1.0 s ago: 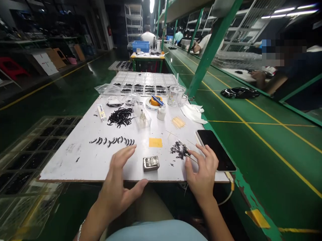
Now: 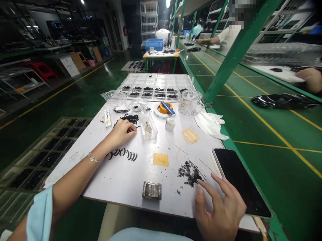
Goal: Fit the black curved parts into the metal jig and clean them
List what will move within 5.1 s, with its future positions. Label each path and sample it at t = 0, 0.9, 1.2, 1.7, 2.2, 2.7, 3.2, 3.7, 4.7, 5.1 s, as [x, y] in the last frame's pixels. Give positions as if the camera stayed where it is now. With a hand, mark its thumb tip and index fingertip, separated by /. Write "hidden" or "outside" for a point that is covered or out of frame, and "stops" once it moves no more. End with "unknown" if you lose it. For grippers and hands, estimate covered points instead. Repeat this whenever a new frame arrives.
black curved part: hidden [128, 124] [123, 118] [152, 185] [154, 186] [153, 189] stops
left hand: [136, 132]/[135, 133] [128, 123]/[128, 125] [122, 120]/[124, 118] [151, 181]/[150, 186] [153, 182]/[152, 188] [152, 199]/[155, 184] stops
right hand: [199, 188]/[200, 182] [201, 190]/[199, 184] [201, 191]/[199, 184] [167, 200]/[160, 188] [166, 203]/[156, 190] [162, 202]/[153, 190] stops

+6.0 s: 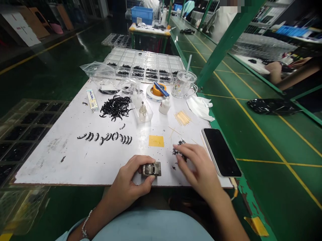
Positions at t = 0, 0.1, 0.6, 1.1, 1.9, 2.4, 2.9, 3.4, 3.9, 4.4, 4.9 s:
thin wooden swab stick: hidden hidden hidden [187, 148] [166, 182] hidden hidden hidden hidden hidden hidden
left hand: [150, 175]/[154, 163] [150, 175]/[154, 163] [150, 175]/[153, 164] [151, 176]/[155, 162] [151, 176]/[155, 161] [151, 176]/[154, 162] [151, 176]/[154, 161] [151, 175]/[155, 161] [152, 175]/[155, 162] [145, 168]/[147, 148] [184, 71]/[182, 63]
right hand: [179, 157]/[173, 147] [185, 143]/[177, 138] [173, 133]/[171, 138] [182, 143]/[179, 140] [164, 180]/[160, 179] [182, 137]/[178, 135] [180, 138]/[172, 133] [166, 167]/[155, 166] [172, 168]/[158, 163] [183, 169]/[173, 165] [187, 167]/[179, 163]

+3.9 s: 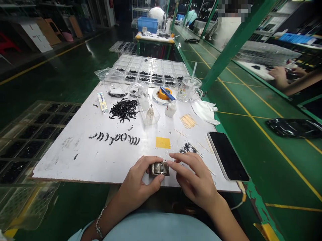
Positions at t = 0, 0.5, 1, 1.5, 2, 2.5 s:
small white plastic bottle: [171, 110] [171, 110] [171, 110] [171, 110] [170, 110] [202, 138]
left hand: [160, 175]/[163, 162] [155, 168]/[156, 148] [195, 78]/[192, 70] [191, 91]/[187, 87] [177, 110]/[177, 107] [202, 140]/[208, 136]
right hand: [180, 168]/[168, 163] [191, 170]/[181, 166] [194, 169]/[187, 164] [197, 171]/[189, 167] [197, 169]/[188, 166] [201, 160]/[216, 144]

